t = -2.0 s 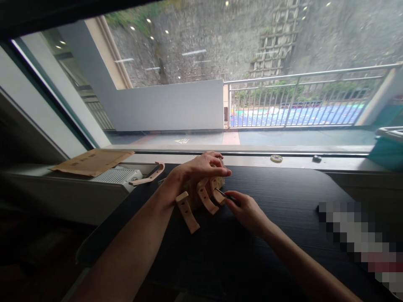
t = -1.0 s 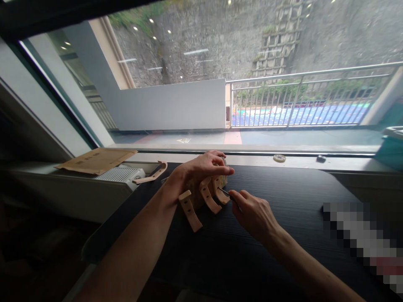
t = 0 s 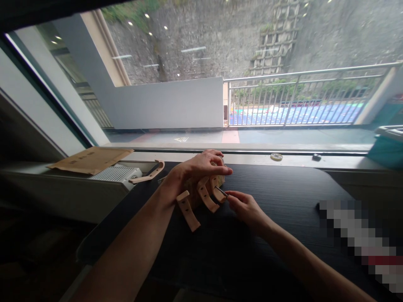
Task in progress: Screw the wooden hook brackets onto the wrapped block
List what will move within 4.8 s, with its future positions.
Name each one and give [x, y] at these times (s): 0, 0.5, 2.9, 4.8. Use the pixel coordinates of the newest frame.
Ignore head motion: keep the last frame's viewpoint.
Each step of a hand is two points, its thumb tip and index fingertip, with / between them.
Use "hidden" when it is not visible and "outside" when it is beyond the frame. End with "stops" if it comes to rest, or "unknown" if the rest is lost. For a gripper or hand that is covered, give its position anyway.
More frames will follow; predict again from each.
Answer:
wrapped block with wooden hook brackets: [201, 193] [202, 194] [201, 194] [182, 182]
black-handled screwdriver: [225, 195] [226, 196] [229, 195] [220, 187]
left hand: [231, 174]/[225, 176] [232, 172]/[226, 176] [230, 172]/[222, 176] [187, 172]/[202, 152]
right hand: [227, 196]/[221, 195] [231, 201]/[224, 195] [236, 203]/[228, 196] [227, 194]/[220, 187]

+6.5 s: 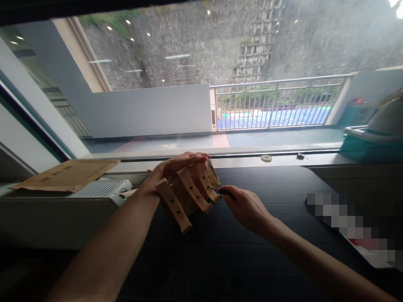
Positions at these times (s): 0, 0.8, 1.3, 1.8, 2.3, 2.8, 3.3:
black-handled screwdriver: [222, 192] [220, 189] [219, 189] [217, 188] [218, 187] [221, 186] [215, 188]
left hand: [196, 177]/[205, 160] [192, 178]/[201, 158] [191, 176]/[200, 158] [191, 177]/[199, 159] [190, 175]/[199, 158] [189, 170]/[199, 158] [188, 174]/[198, 158]

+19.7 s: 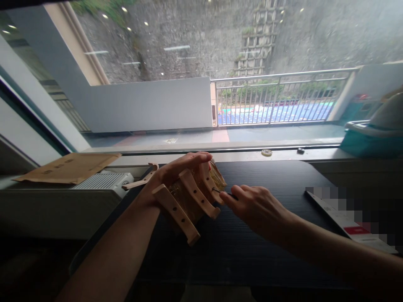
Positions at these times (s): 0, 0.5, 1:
right hand: [237, 200]/[225, 199] [232, 189]/[228, 190] [234, 199]/[225, 200]

